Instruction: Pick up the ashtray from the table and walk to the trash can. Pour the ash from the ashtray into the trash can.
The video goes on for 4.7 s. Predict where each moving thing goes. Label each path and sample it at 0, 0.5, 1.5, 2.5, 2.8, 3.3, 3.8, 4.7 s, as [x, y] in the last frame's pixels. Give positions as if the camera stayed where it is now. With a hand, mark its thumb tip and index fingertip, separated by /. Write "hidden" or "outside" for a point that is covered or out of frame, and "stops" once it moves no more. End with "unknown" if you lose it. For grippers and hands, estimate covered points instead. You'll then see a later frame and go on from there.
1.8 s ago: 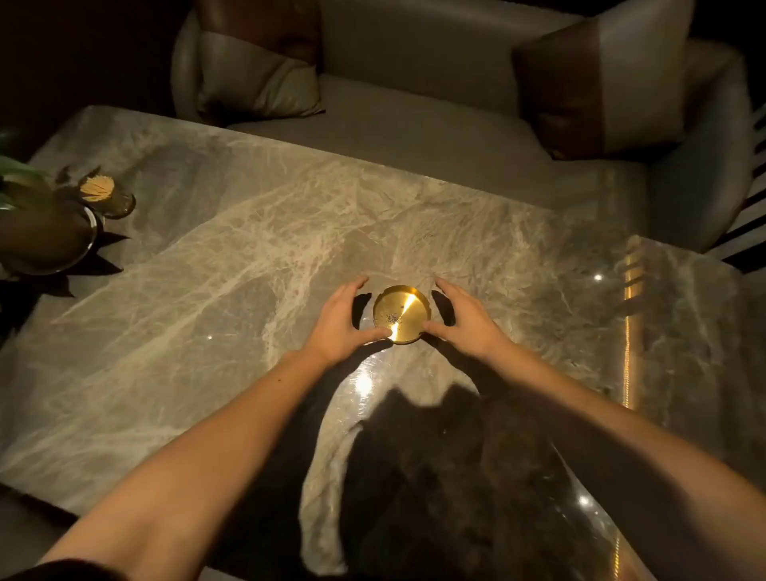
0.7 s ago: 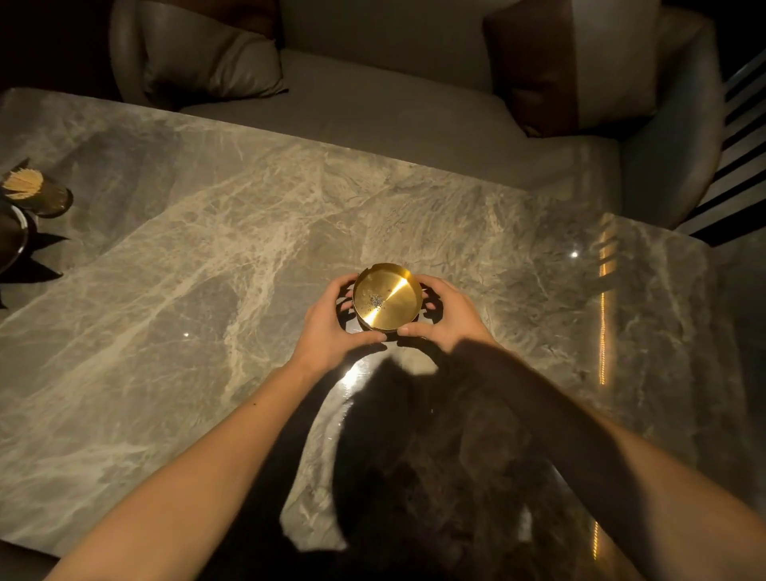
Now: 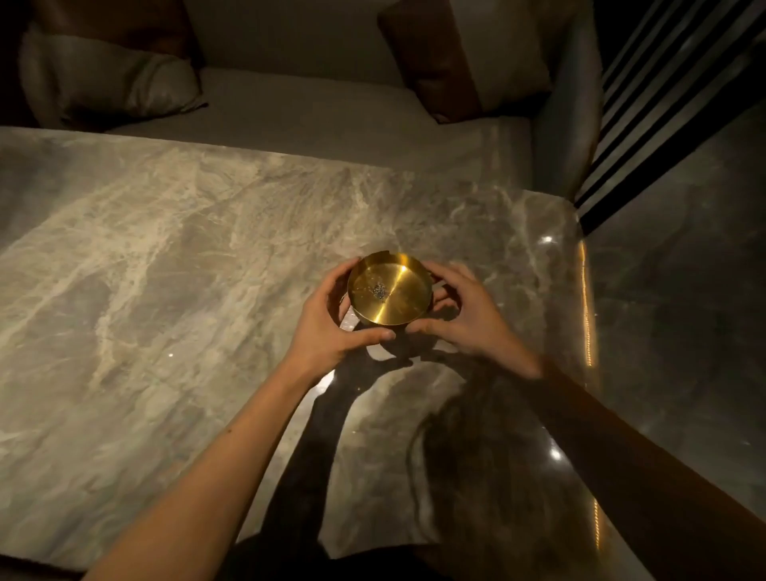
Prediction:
round gold metal ashtray: [390, 289] [492, 299] [697, 356] [576, 406] [557, 407] [542, 405] [535, 402] [543, 400]
left hand: [388, 343]/[363, 271] [480, 347]/[461, 274] [701, 390]/[657, 338] [579, 416]/[568, 404] [557, 411]/[546, 399] [535, 401]/[526, 404] [523, 392]/[524, 401] [546, 421]/[530, 382]
right hand: [407, 332]/[419, 261] [514, 346]/[522, 278] [725, 390]/[719, 344] [591, 416]/[583, 404] [569, 414]/[563, 408] [555, 412]/[554, 409] [546, 412]/[543, 402] [553, 403]/[548, 396]

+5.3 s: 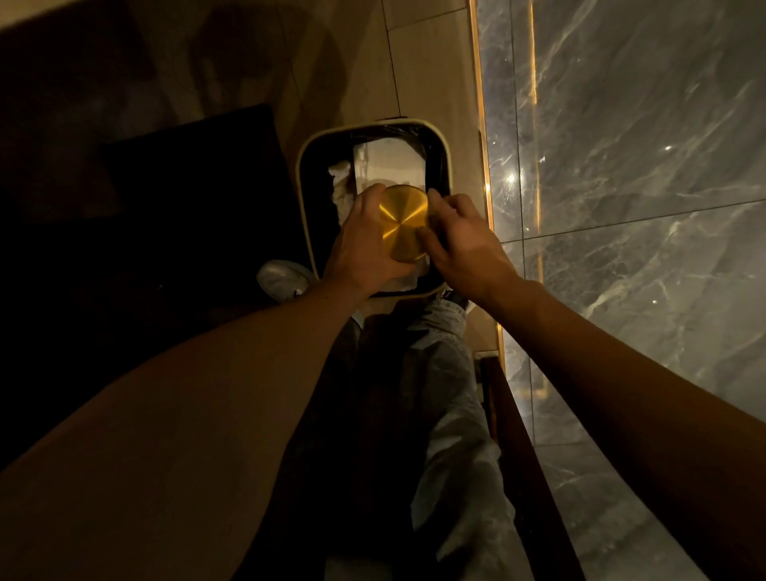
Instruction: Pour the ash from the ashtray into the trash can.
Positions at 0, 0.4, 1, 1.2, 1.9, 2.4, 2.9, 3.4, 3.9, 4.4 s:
round gold metal ashtray: [402, 223] [389, 225] [384, 231] [391, 222] [377, 225] [380, 223] [383, 228] [405, 219] [404, 223] [425, 214]
left hand: [423, 260]/[385, 187] [419, 262]/[385, 195] [414, 267]/[373, 195] [414, 263]/[382, 194] [411, 262]/[372, 189] [411, 259]/[378, 191] [415, 265]/[382, 196] [420, 260]/[378, 187] [412, 208]/[405, 218] [410, 178]/[409, 168]
right hand: [421, 224]/[428, 187] [402, 233]/[392, 184] [395, 227]/[383, 176] [392, 242]/[382, 194] [389, 237]/[379, 190] [391, 232]/[380, 181] [396, 238]/[384, 190] [429, 218]/[425, 183] [443, 212]/[429, 208] [470, 198]/[468, 191]

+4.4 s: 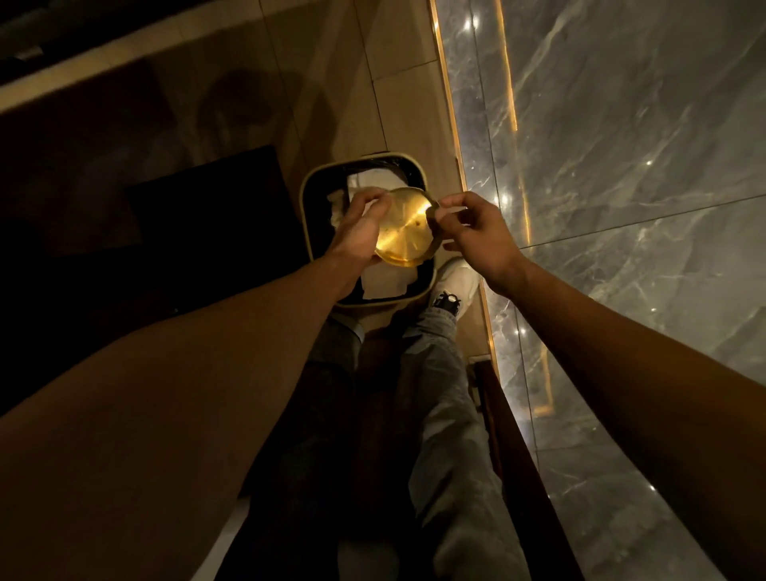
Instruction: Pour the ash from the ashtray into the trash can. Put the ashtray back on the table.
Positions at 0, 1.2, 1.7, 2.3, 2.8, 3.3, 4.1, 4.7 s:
round gold metal ashtray: [405, 226] hidden hidden hidden hidden outside outside outside

